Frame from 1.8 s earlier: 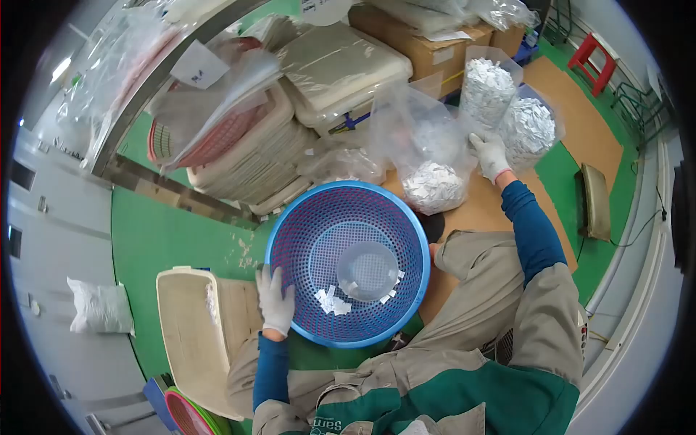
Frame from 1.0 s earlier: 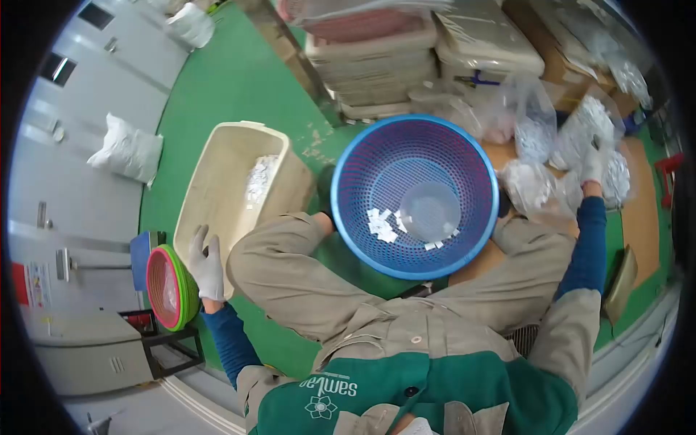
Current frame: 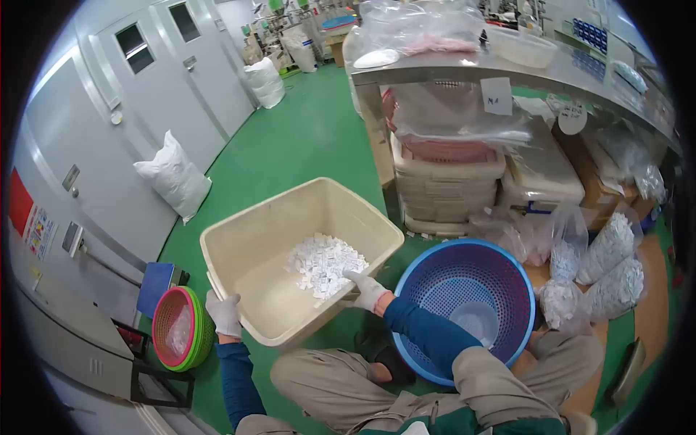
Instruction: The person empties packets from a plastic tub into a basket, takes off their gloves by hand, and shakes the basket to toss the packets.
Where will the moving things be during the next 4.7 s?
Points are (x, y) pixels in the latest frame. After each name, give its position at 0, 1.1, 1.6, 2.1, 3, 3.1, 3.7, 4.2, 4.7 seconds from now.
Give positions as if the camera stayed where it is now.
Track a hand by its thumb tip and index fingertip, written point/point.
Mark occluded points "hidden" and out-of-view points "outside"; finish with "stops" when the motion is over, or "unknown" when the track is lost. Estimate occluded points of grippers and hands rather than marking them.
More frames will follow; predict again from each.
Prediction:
beige plastic tub: (299, 259) (446, 292) (450, 296) (389, 258) (328, 273) (292, 279) (270, 262) (292, 228) (292, 228)
clear plastic bowl: (475, 323) (475, 323) (475, 323) (475, 323) (475, 323) (475, 323) (479, 337) (467, 325) (442, 321)
left hand: (234, 295)/(225, 289) (477, 421)/(491, 411) (474, 426)/(495, 414) (419, 403)/(423, 394) (236, 340)/(211, 315) (212, 319)/(198, 306) (253, 293)/(253, 289) (401, 309)/(385, 289) (405, 330)/(388, 303)
right hand: (344, 293)/(345, 271) (431, 331)/(420, 325) (426, 333)/(414, 327) (415, 328)/(401, 322) (405, 343)/(394, 348) (421, 332)/(414, 336) (491, 320)/(501, 306) (491, 322)/(491, 308) (459, 326)/(449, 310)

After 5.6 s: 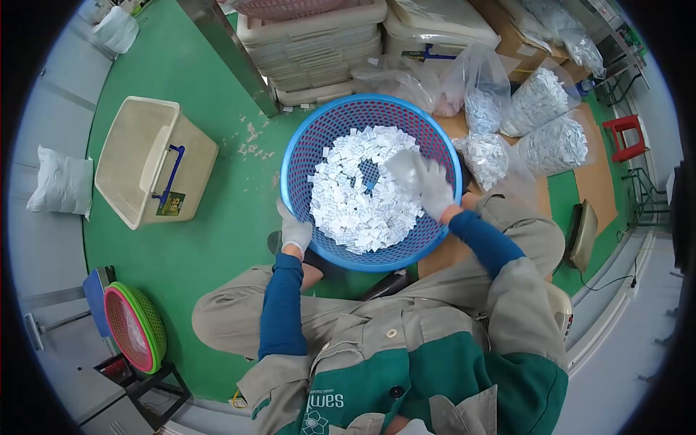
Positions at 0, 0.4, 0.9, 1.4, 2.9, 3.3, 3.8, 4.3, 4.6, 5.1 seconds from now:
blue perforated basket: (371, 183) (370, 183) (374, 182) (374, 182) (375, 182) (372, 183) (374, 182) (370, 183) (372, 179) (381, 164)
clear plastic bowl: (406, 172) (392, 170) (247, 173) (265, 207) (260, 203) (260, 203) (260, 203) (260, 203) (260, 203) hidden
small clear bag of white packets: (486, 160) (486, 160) (486, 160) (494, 158) (498, 152) (515, 148) (506, 151) stops
left hand: (304, 223)/(277, 198) (309, 221)/(280, 193) (239, 199)/(230, 192) (263, 227)/(242, 224) (304, 207)/(289, 196) (306, 210)/(292, 202) (305, 210)/(286, 200) (302, 215)/(286, 204) (283, 207)/(275, 193) (282, 205)/(276, 190)
right hand: (419, 184)/(413, 157) (410, 189)/(412, 157) (518, 169)/(530, 137) (536, 178)/(537, 175) (551, 127)/(556, 120) (558, 122)/(561, 119) (536, 122)/(542, 111) (453, 179)/(459, 169) (472, 161)/(465, 155) (494, 150)/(479, 146)

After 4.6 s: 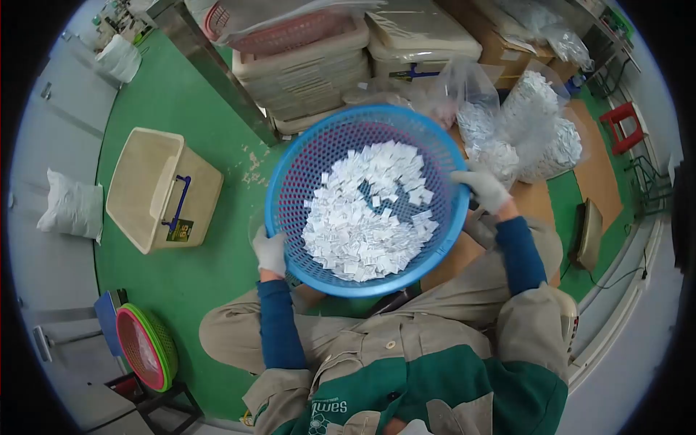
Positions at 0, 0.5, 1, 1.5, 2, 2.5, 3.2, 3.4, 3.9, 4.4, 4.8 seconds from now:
blue perforated basket: (367, 201) (372, 186) (367, 196) (361, 187) (364, 197) (361, 198) (365, 208) (358, 192) (370, 208) (359, 198) (364, 204)
left hand: (283, 232)/(275, 219) (280, 230)/(275, 217) (277, 234)/(272, 213) (279, 229)/(270, 212) (271, 232)/(264, 212) (275, 233)/(268, 215) (269, 233)/(262, 212) (273, 232)/(263, 211) (272, 234)/(264, 211) (276, 231)/(267, 214) (294, 237)/(278, 225)
right hand: (458, 175)/(452, 170) (475, 161)/(461, 160) (480, 171)/(466, 173) (464, 170)/(451, 172) (474, 172)/(456, 168) (467, 174)/(450, 170) (474, 179)/(456, 176) (464, 180)/(447, 179) (481, 187)/(455, 176) (458, 182)/(443, 191) (439, 210)/(444, 229)

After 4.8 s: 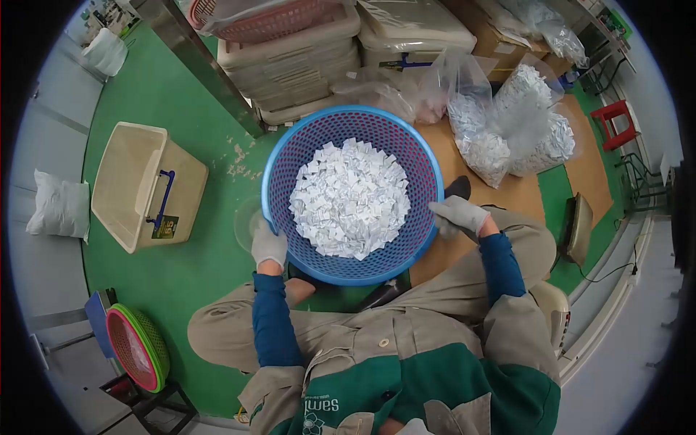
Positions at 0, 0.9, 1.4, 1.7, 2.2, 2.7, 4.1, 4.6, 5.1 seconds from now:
white work glove: hidden (388, 267) (395, 248) (407, 239) (414, 203) (416, 174) (414, 83) (381, 129) (409, 138)
left hand: (281, 230)/(265, 219) (332, 232)/(333, 237) (351, 236)/(350, 241) (352, 243)/(347, 250) (330, 216)/(317, 206) (339, 181)/(326, 176) (259, 136)/(241, 109) (303, 153)/(297, 126) (301, 181)/(300, 177)
right hand: (431, 203)/(435, 221) (364, 260)/(346, 241) (376, 238)/(353, 223) (385, 229)/(354, 223) (380, 203)/(328, 199) (390, 161)/(336, 155) (371, 79)/(352, 87) (338, 127)/(317, 130) (384, 157)/(333, 156)

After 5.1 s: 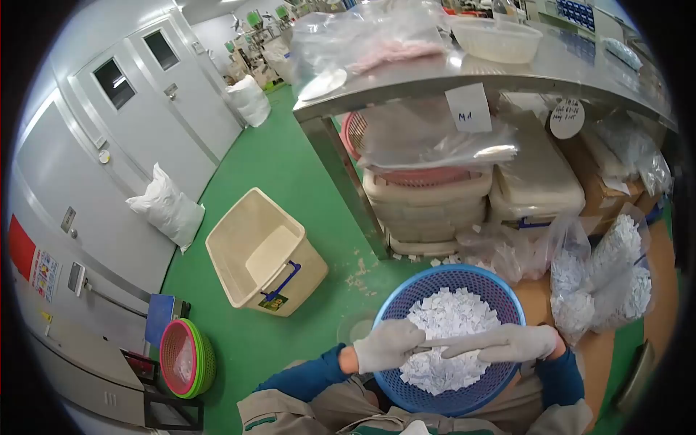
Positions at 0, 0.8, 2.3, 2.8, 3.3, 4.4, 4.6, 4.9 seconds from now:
white work glove: (500, 344) (489, 369) (472, 306) (497, 285) (476, 295) (467, 312) (475, 314) (473, 324)
left hand: (415, 345)/(416, 344) (409, 377)/(406, 373) (431, 287)/(448, 275) (432, 302)/(459, 279) (457, 307)/(465, 288) (448, 327)/(456, 310) (456, 339)/(462, 318) (460, 350)/(467, 329)
right hand: (476, 366)/(445, 356) (470, 388)/(432, 376) (454, 311)/(459, 310) (484, 288)/(486, 291) (467, 309)/(467, 301) (459, 319)/(454, 310) (462, 323)/(463, 315) (465, 333)/(470, 322)

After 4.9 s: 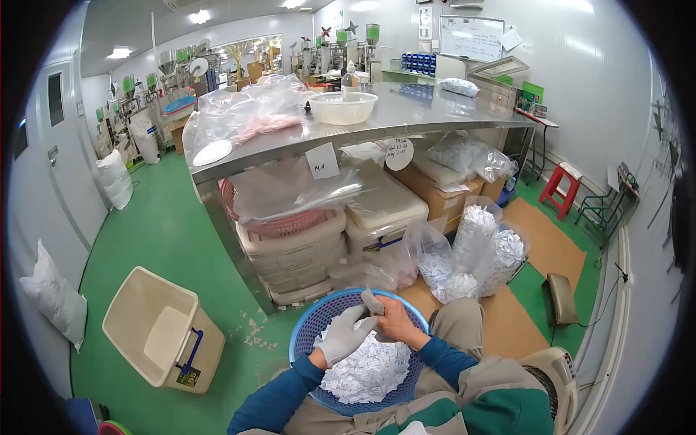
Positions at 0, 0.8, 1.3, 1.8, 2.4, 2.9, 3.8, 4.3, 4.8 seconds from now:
white work glove: (373, 304) (379, 326) (392, 321) (391, 333) (388, 345) (413, 343) (435, 340) (435, 361) (455, 311)
left hand: (374, 321)/(370, 308) (366, 320)/(365, 313) (365, 326)/(367, 315) (377, 334)/(383, 321) (374, 332)/(377, 330) (369, 349)/(383, 335) (404, 358)/(416, 326) (402, 368)/(416, 346) (411, 356)/(422, 315)
right hand: (370, 313)/(370, 305) (374, 322)/(370, 313) (389, 318)/(379, 298) (388, 327)/(389, 322) (393, 335)/(385, 329) (413, 337)/(402, 332) (430, 332)/(418, 322) (426, 357)/(421, 350) (444, 304)/(444, 296)

